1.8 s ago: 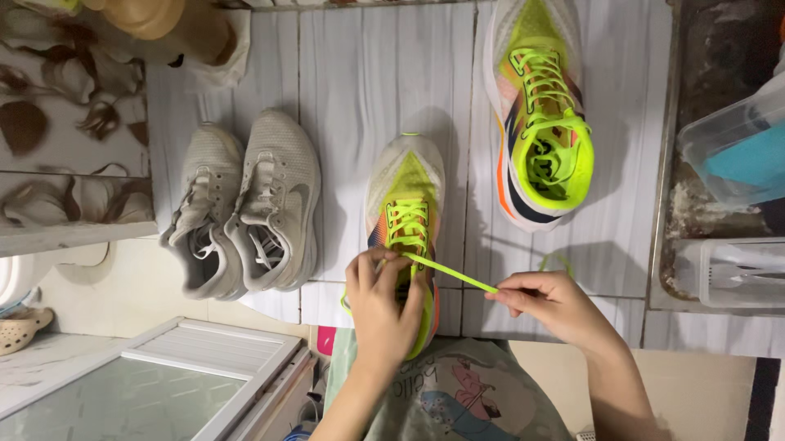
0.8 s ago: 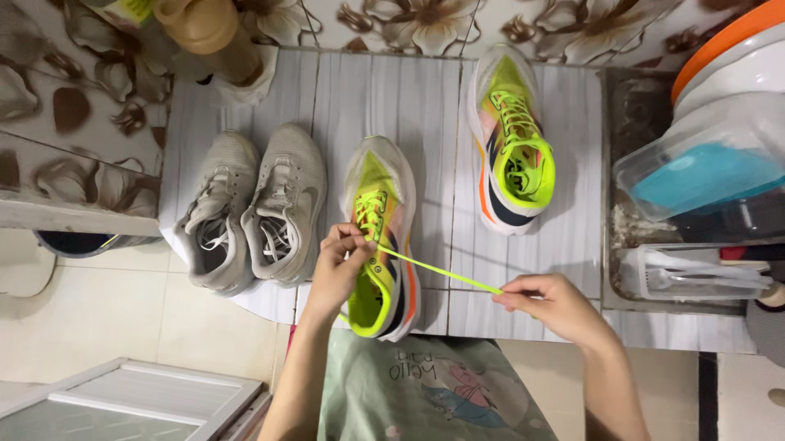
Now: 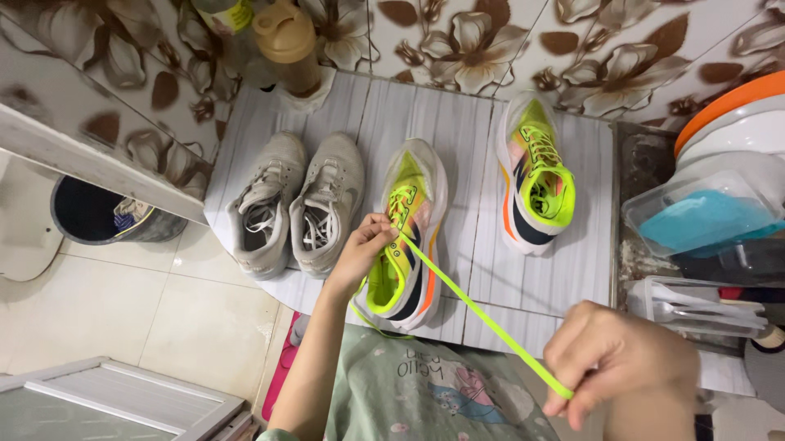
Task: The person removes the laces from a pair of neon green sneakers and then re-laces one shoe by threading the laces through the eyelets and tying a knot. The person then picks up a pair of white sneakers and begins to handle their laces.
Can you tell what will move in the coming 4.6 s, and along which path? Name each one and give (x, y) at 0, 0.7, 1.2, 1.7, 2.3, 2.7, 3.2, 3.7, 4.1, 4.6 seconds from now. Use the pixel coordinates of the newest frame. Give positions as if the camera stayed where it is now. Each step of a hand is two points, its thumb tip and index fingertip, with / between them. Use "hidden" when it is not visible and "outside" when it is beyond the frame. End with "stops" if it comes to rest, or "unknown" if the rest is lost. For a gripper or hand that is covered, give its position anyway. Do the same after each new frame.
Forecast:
neon green sneaker: (407, 233) (425, 241) (435, 242) (435, 240) (436, 239) (436, 240) (435, 243) (433, 243) (431, 247) (429, 248)
neon green shoelace: (451, 287) (446, 223) (448, 224) (460, 240) (456, 244) (457, 246) (453, 244) (444, 233) (434, 242) (437, 243)
left hand: (393, 233)/(390, 233) (422, 245)/(424, 250) (439, 253)/(442, 249) (466, 254)/(462, 246) (448, 265)/(442, 251) (449, 265)/(444, 247) (442, 264)/(446, 250) (438, 261)/(434, 257) (407, 283)/(402, 277) (423, 272)/(419, 255)
right hand: (583, 428)/(561, 406) (446, 223)/(444, 211) (447, 231)/(448, 214) (475, 240)/(475, 224) (474, 250)/(478, 240) (469, 251)/(475, 235) (461, 253)/(465, 239) (445, 284)/(457, 265) stops

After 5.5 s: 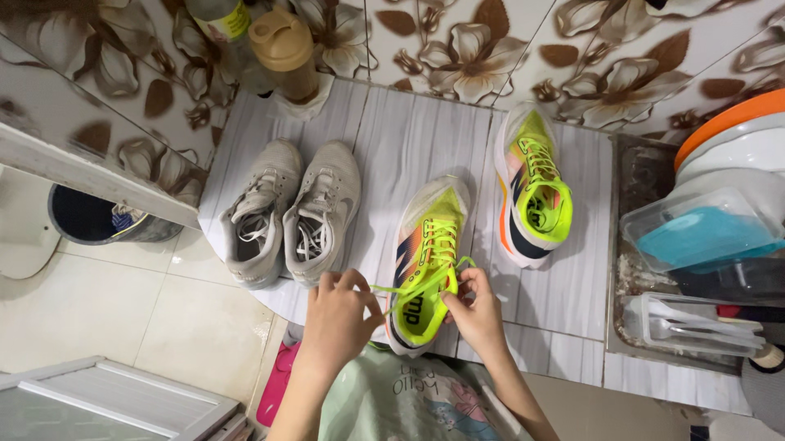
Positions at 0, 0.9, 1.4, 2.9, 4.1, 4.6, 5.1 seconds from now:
neon green sneaker: (427, 265) (433, 260) (439, 253) (438, 241) (435, 240) (433, 251) (431, 253)
neon green shoelace: (430, 272) (445, 257) (448, 250) (444, 246) (446, 249) stops
left hand: (382, 320)/(379, 311) (422, 311)/(422, 304) (449, 282)/(444, 273) (432, 265)/(430, 247) (451, 269)/(449, 261) (448, 292)/(449, 263) (449, 273)/(456, 281)
right hand: (444, 292)/(456, 280) (448, 293)/(458, 282) (468, 264)/(472, 256) (457, 271)/(463, 256) (463, 272)/(462, 269) (466, 274)/(467, 269) (468, 268)/(464, 268)

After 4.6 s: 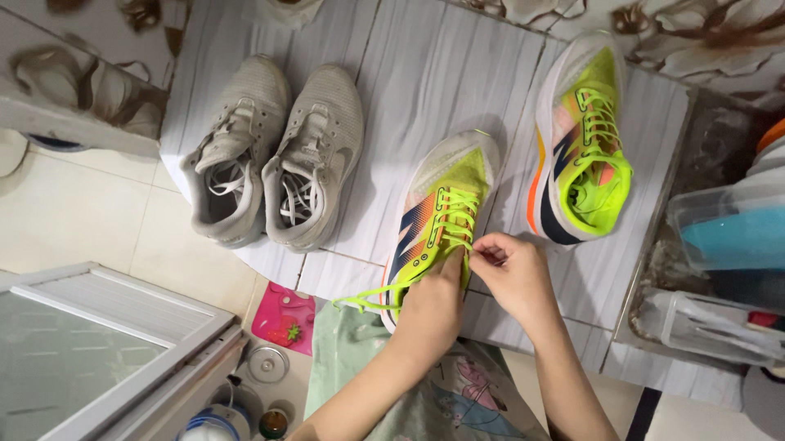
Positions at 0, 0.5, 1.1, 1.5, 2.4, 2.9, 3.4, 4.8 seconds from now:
left hand: (450, 285)/(457, 250) (455, 257)/(461, 264) (457, 262)/(453, 255) (458, 262)/(452, 256) (456, 272)/(455, 266) (455, 269)/(455, 252) (458, 263)/(459, 248) (452, 267)/(445, 261)

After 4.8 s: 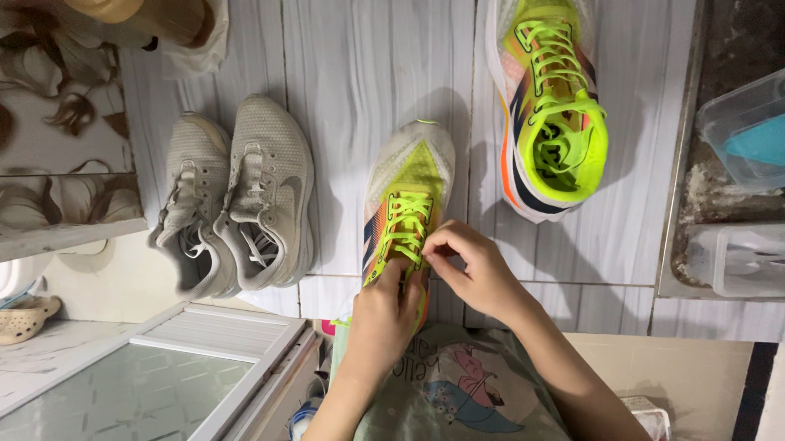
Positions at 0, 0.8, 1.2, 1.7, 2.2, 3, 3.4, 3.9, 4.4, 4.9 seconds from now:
neon green sneaker: (404, 227) (404, 229) (405, 228) (407, 238) (413, 229) (423, 227) (422, 240) stops
neon green shoelace: (407, 235) (409, 240) (409, 241) (410, 238) (414, 238) (395, 262) (394, 281) (401, 292) (355, 279) (299, 252)
left hand: (418, 276)/(411, 270) (422, 283)/(420, 266) (420, 285)/(420, 269) (396, 278)/(390, 262) (423, 290)/(409, 276) (378, 337)/(377, 312) (385, 366)/(373, 351) (400, 277)/(420, 287) (324, 299)/(348, 295) (223, 234)/(250, 235)
right hand: (429, 260)/(430, 251) (426, 301)/(441, 269) (431, 302)/(436, 265) (450, 282)/(446, 255) (447, 283)/(447, 269) (449, 282)/(442, 269) (434, 282)/(415, 274) (366, 356)/(344, 354) (344, 358)/(335, 342) (400, 345)/(404, 329)

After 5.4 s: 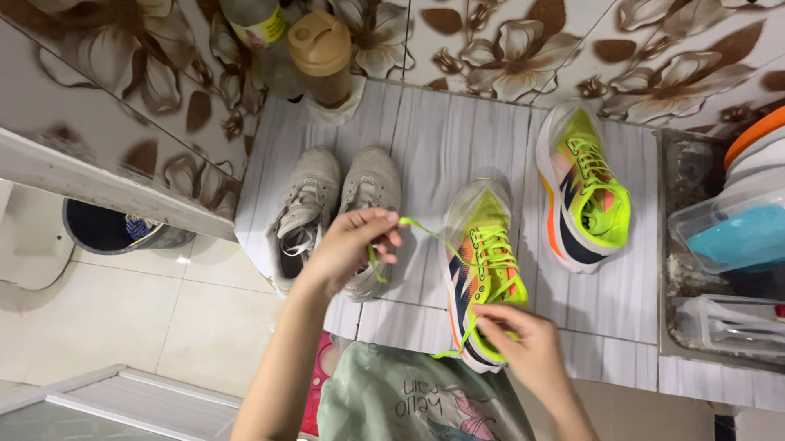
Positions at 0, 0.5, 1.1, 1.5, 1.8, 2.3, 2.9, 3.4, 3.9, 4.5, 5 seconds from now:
neon green shoelace: (435, 236) (446, 235) (439, 231) (484, 264) (483, 264) (489, 261) (487, 259) (491, 258) (493, 274) (494, 265) (504, 275)
left hand: (390, 216)/(398, 228) (411, 230)/(422, 230) (399, 218)/(404, 203) (465, 284)/(457, 284) (469, 285)/(469, 280) (472, 286)/(471, 277) (465, 287)/(474, 276) (479, 300)/(478, 280) (481, 302)/(478, 288) (490, 303)/(477, 291) (487, 298)/(474, 295)
right hand: (479, 322)/(475, 306) (411, 310)/(412, 301) (445, 328)/(441, 315) (455, 318)/(447, 305) (451, 323)/(445, 308) (486, 300)/(493, 281) (482, 301)/(485, 280) (491, 286)/(494, 276) (552, 300)/(553, 295) (507, 299)/(504, 279) (557, 297)/(562, 291)

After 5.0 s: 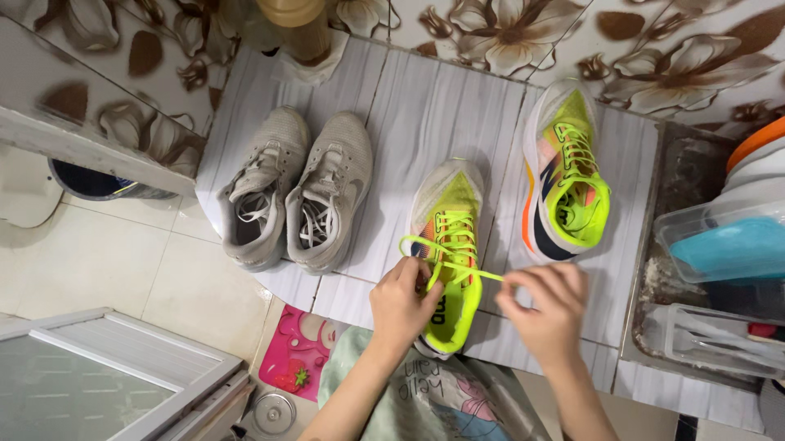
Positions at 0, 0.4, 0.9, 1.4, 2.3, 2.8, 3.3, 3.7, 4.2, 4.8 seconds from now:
neon green sneaker: (444, 257) (447, 257) (445, 251) (449, 243) (451, 235) (451, 243) (448, 251) (448, 262) (447, 262) (442, 270)
neon green shoelace: (455, 260) (461, 261) (450, 252) (457, 261) (460, 237) (460, 244) (455, 243) stops
left hand: (437, 281)/(423, 277) (440, 283)/(425, 274) (438, 279)/(412, 263) (441, 276)/(430, 251) (449, 251)/(438, 243) (442, 260)/(438, 253) (439, 262)/(431, 254) (437, 266)/(436, 255) (455, 253)/(436, 259) (460, 269)/(427, 258)
right hand: (508, 287)/(512, 282) (535, 291)/(537, 272) (462, 280)/(464, 272) (500, 313)/(502, 304) (466, 251)/(465, 238) (464, 279)/(471, 260) (452, 271)/(458, 255) (451, 269)/(464, 255) (454, 259)/(462, 243) (449, 266)/(459, 246)

